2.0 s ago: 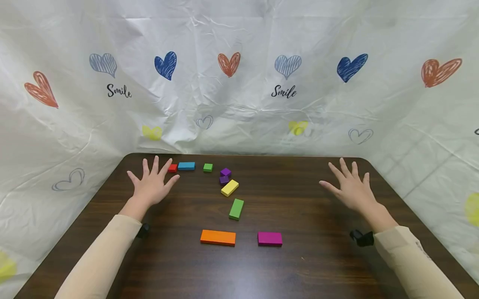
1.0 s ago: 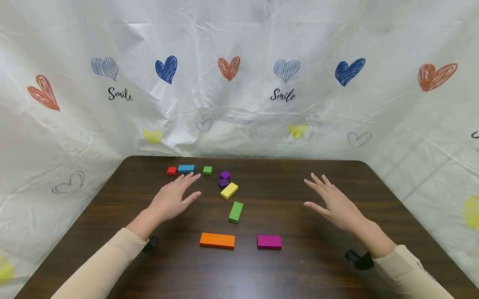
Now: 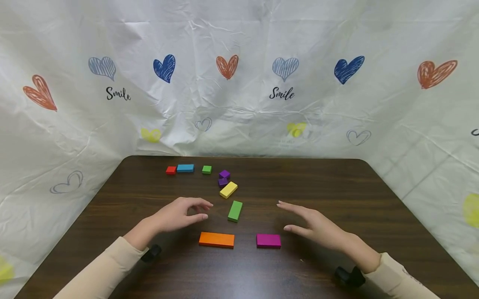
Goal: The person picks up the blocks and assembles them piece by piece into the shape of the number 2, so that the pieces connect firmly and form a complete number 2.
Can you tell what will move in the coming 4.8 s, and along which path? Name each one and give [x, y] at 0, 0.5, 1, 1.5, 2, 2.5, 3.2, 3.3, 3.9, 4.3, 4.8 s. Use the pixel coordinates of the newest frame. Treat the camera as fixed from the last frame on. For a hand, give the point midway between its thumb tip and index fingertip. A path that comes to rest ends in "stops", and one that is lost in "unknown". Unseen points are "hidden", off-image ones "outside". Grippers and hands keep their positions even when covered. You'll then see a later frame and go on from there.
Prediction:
magenta rectangular block: [269, 240] [269, 240] [269, 240] [269, 240] [268, 242] [268, 241] [263, 240] [263, 240] [260, 239] stops
left hand: [216, 213] [215, 224] [213, 239] [212, 241] [212, 241] [212, 241] [215, 239] stops
right hand: [288, 218] [280, 230] [278, 242] [278, 243] [279, 244] [278, 244] [274, 244] [274, 243] [271, 242] stops

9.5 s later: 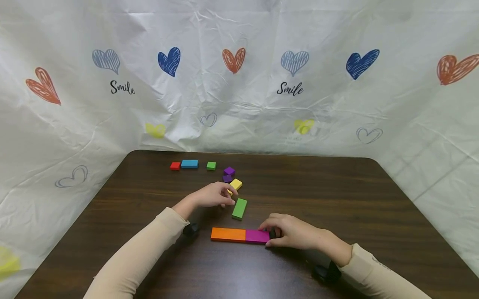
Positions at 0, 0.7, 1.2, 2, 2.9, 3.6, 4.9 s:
long green block: [239, 208] [240, 208] [235, 208] [226, 210] [221, 215] stops
left hand: [242, 200] [250, 207] [245, 208] [234, 208] [228, 211] [229, 214] [232, 212]

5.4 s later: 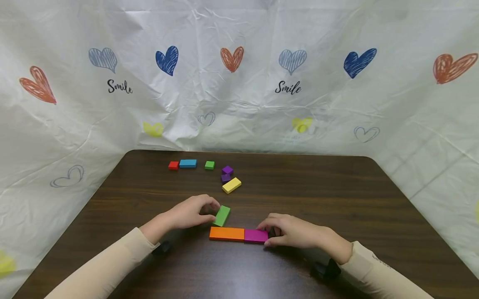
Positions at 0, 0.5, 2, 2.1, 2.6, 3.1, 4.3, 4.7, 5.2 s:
yellow rectangular block: [232, 185] [232, 185] [229, 190] [229, 190] [229, 195] stops
right hand: [267, 240] [262, 208] [239, 187] [239, 188] [239, 192] [240, 193] [238, 194] stops

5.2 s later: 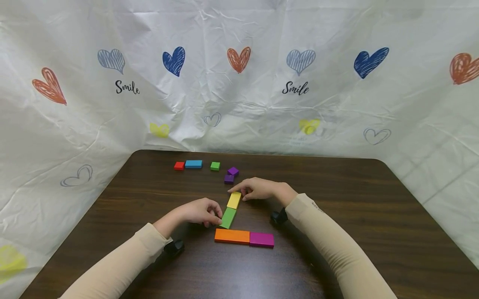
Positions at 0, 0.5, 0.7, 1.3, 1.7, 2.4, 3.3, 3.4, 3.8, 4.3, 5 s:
small dark purple block: [229, 179] [229, 179] [229, 179] [229, 179] [229, 179] [229, 179] [231, 179] [232, 178] [236, 180] [238, 184] [238, 185]
right hand: [242, 197] [242, 198] [242, 198] [242, 196] [245, 192] [239, 178] [238, 177] [238, 178] [243, 180] [244, 184] [243, 186]

